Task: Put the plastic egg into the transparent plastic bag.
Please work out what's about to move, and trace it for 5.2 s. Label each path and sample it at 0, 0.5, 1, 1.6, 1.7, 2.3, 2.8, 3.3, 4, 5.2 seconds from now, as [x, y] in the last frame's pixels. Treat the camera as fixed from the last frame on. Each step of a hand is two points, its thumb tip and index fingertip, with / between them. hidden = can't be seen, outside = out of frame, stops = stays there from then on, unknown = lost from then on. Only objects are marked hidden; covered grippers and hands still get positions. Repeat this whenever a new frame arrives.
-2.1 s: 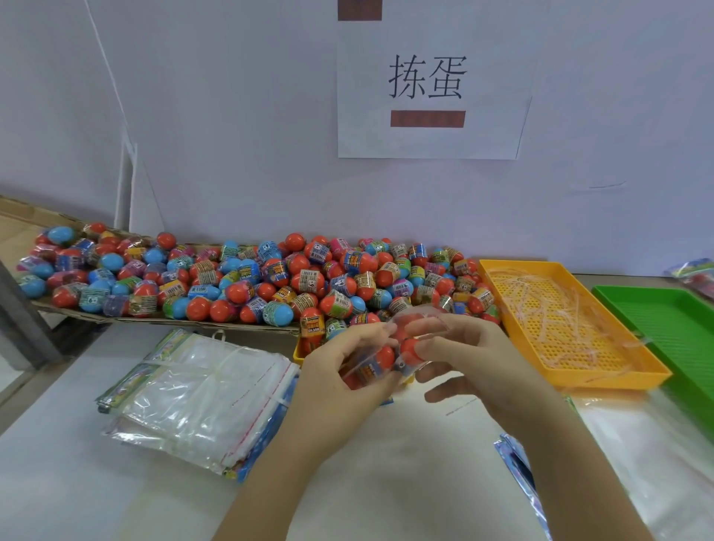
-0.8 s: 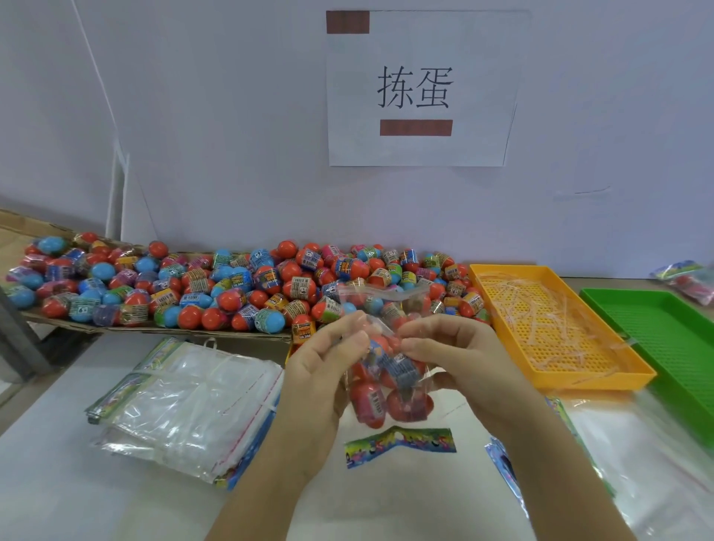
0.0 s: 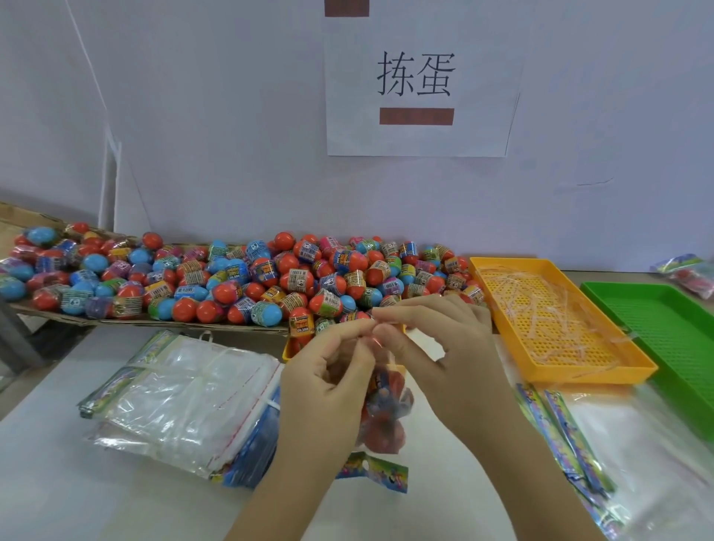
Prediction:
transparent plastic bag of four red eggs: [379, 402] [377, 413] [378, 422] [375, 380] [375, 380] [373, 378] [373, 376] [373, 371] [379, 378] [396, 398]
thin clear adhesive backing strip: hidden [388, 342] [408, 335] [553, 276] [543, 276] [545, 298] hidden hidden hidden hidden
left hand: [368, 336]/[385, 322] [386, 353]/[402, 344] [372, 349]/[393, 342] [332, 328]/[341, 312] [332, 327]/[340, 313] [332, 328]/[340, 314] [324, 325]/[334, 307] [378, 346]/[373, 332] [353, 335]/[362, 324] [350, 346]/[348, 347]
right hand: [382, 322]/[370, 314] [390, 331]/[382, 346] [420, 295]/[415, 309] [620, 266]/[605, 276] [595, 264]/[583, 275] [569, 310]/[579, 313] [361, 345]/[369, 324] [389, 336]/[379, 325] [399, 325]/[393, 324] [447, 353]/[441, 342]

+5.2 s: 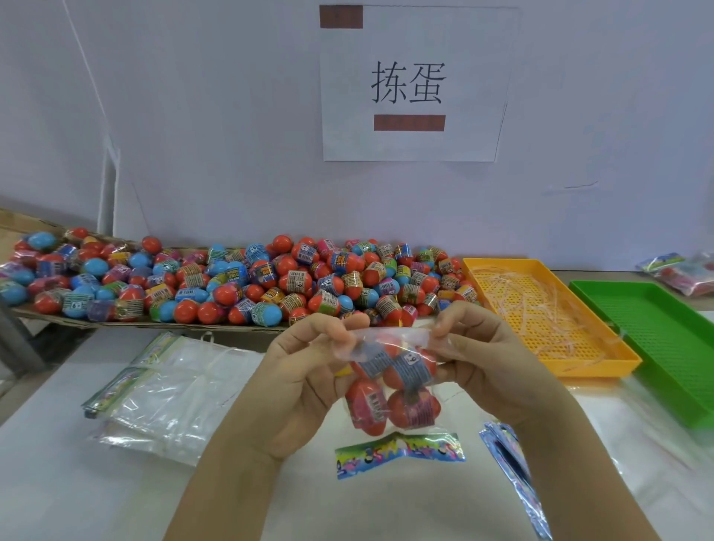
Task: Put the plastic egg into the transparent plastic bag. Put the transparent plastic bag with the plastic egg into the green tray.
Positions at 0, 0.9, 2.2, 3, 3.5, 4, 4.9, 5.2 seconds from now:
transparent plastic bag of four red eggs: [394, 388] [392, 395] [387, 354] [391, 337] [613, 278] outside stops
transparent plastic bag with colorful header: hidden hidden hidden hidden hidden hidden [568, 337] [369, 315]
left hand: [349, 341]/[348, 340] [376, 363]/[348, 368] [368, 336]/[359, 307] [384, 373]/[371, 326] unknown
right hand: [441, 344]/[435, 335] [431, 350]/[436, 345] [412, 310]/[389, 306] [412, 304]/[402, 296] [659, 263]/[651, 270] [667, 289]/[666, 277] [576, 336]/[583, 349] [359, 370]/[351, 351]

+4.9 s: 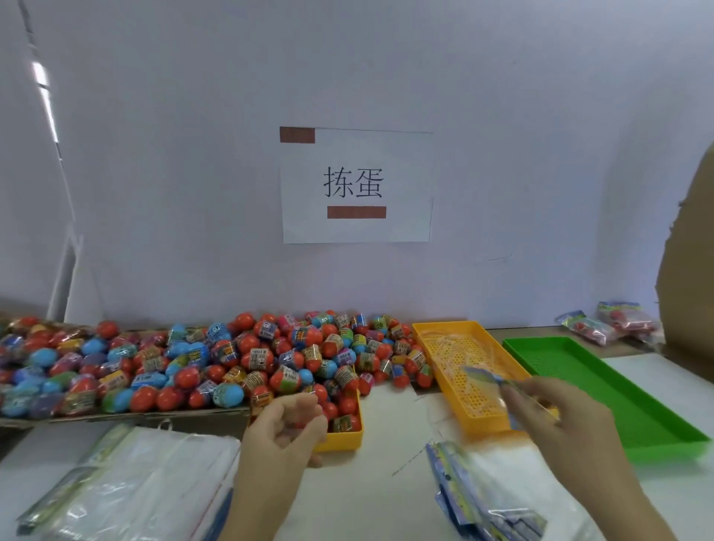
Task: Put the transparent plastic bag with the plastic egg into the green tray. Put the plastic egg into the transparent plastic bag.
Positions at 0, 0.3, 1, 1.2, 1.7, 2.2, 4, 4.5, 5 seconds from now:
transparent plastic bag with colorful header: [491, 396] [326, 392] [343, 436] [360, 455] [346, 462] [331, 448] [357, 441] [364, 455] [372, 468]
left hand: [320, 420]/[317, 401] [285, 374]/[343, 387] [338, 470]/[362, 408] [350, 428]/[394, 432] [354, 443]/[361, 437] [339, 434]/[344, 420] [371, 440]/[378, 433] [401, 433]/[409, 453] [368, 438]/[372, 438]
right hand: [498, 395]/[501, 406] [317, 445]/[310, 427] [382, 399]/[380, 363] [386, 415]/[376, 369] [386, 374]/[393, 353] [348, 411]/[339, 403] [388, 350]/[418, 317] unknown

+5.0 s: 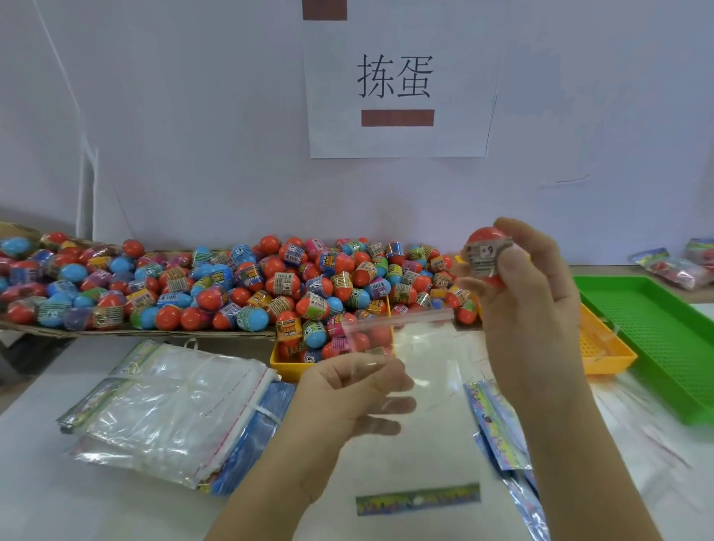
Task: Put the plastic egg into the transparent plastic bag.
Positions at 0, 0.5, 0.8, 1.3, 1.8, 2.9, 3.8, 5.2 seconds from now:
transparent plastic bag with colorful header: [408, 407] [383, 382] [370, 385] [376, 396] [379, 395] [378, 381] [376, 376] [351, 326]
red plastic egg with green label: [488, 255] [421, 296] [409, 320] [397, 338] [415, 343] [371, 335] [359, 370] [344, 356]
left hand: [405, 375]/[409, 375] [393, 364]/[385, 357] [394, 368]/[386, 358] [401, 374]/[392, 352] [407, 371]/[409, 347] [368, 344]/[376, 333] [345, 339]/[361, 321] [345, 336]/[357, 327]
right hand: [493, 257]/[491, 224] [416, 320]/[422, 281] [395, 339]/[387, 304] [392, 354]/[374, 308] [420, 356]/[397, 310] [380, 340]/[372, 322] [356, 357]/[358, 333] [360, 351]/[357, 317]

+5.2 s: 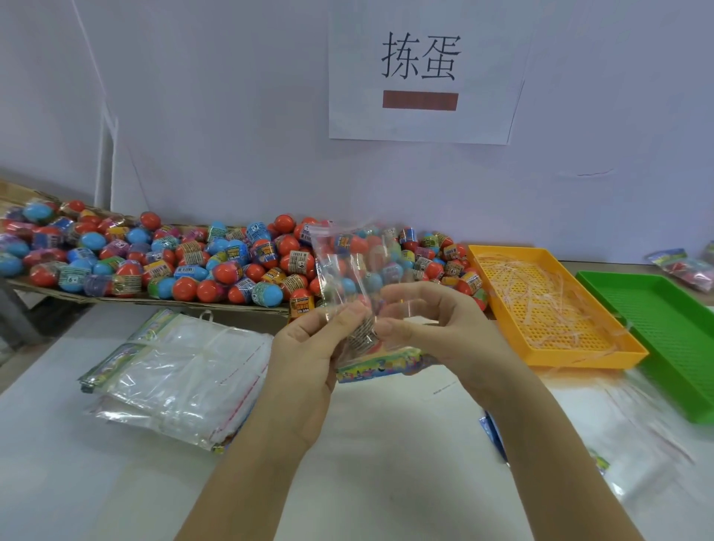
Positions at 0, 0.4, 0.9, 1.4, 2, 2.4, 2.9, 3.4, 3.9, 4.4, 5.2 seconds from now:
transparent plastic bag with colorful header: [368, 303] [376, 299] [357, 286] [316, 271] [320, 267] [368, 291] [375, 294] [382, 291] [396, 294] [389, 301] [371, 294]
red plastic egg with green label: [360, 332] [361, 328] [349, 319] [298, 291] [307, 291] [346, 315] [353, 319] [352, 316] [369, 320] [364, 322] [343, 314]
red plastic egg with pink label: hidden hidden hidden hidden [394, 301] [459, 242] [433, 267] [390, 300] [409, 315] [402, 325] [379, 330]
left hand: [363, 313]/[373, 306] [364, 306]/[373, 300] [349, 304]/[352, 295] [318, 293]/[316, 278] [333, 305]/[321, 280] [369, 342]/[354, 296] [377, 343]/[368, 298] [376, 344]/[366, 298] [394, 356]/[382, 304] [386, 341]/[376, 309] [363, 309]/[362, 292]
right hand: [377, 328]/[374, 296] [374, 329]/[373, 316] [409, 279]/[397, 286] [365, 315]/[360, 290] [379, 308]/[374, 285] [451, 251]/[473, 223] [437, 279]/[435, 255] [445, 276]/[477, 208] [379, 305]/[381, 299] [397, 302]/[394, 294] [371, 304]/[371, 299]

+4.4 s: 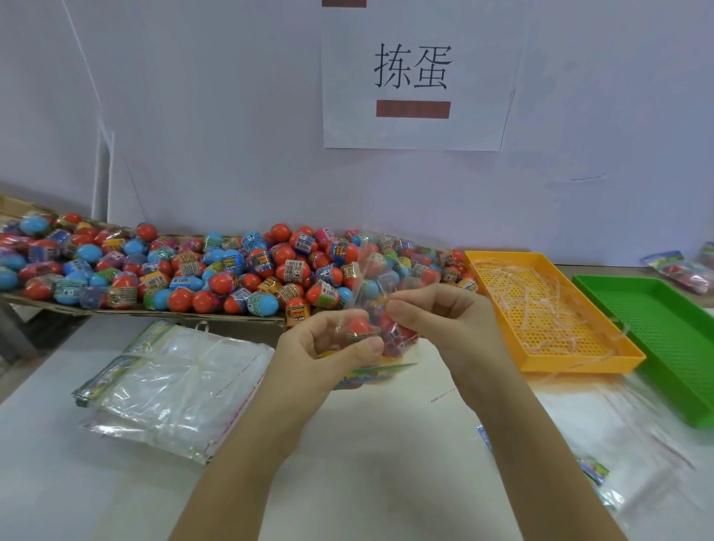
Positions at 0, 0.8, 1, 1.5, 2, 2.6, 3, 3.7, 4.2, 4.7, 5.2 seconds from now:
transparent plastic bag with colorful header: [383, 310] [365, 303] [370, 303] [356, 309] [343, 309] [302, 290] [328, 299] [374, 319] [378, 331] [380, 332] [374, 334]
red plastic egg with green label: [358, 331] [337, 324] [338, 330] [341, 347] [336, 327] [291, 312] [314, 318] [355, 343] [354, 353] [353, 359] [352, 359]
red plastic egg with pink label: [396, 334] [373, 339] [381, 344] [378, 349] [374, 328] [327, 310] [350, 322] [385, 340] hidden hidden hidden
red plastic egg with pink label: hidden hidden hidden hidden hidden [387, 329] [401, 306] [410, 298] [385, 344] [387, 347] [383, 337]
left hand: [380, 350]/[371, 317] [357, 319]/[357, 301] [356, 314]/[362, 296] [332, 301]/[343, 296] [366, 331]/[361, 311] [318, 310]/[314, 289] [338, 321]/[333, 296] [385, 359]/[369, 302] [385, 368]/[378, 312] [396, 367]/[392, 319] [398, 355]/[396, 328]
right hand: [390, 311]/[388, 303] [365, 314]/[365, 308] [370, 319]/[369, 312] [364, 338]/[374, 337] [392, 290]/[380, 280] [373, 330]/[381, 312] [391, 309]/[396, 289] [419, 304]/[414, 286] [391, 332]/[379, 324] [388, 330]/[382, 331] [404, 291]/[386, 269]

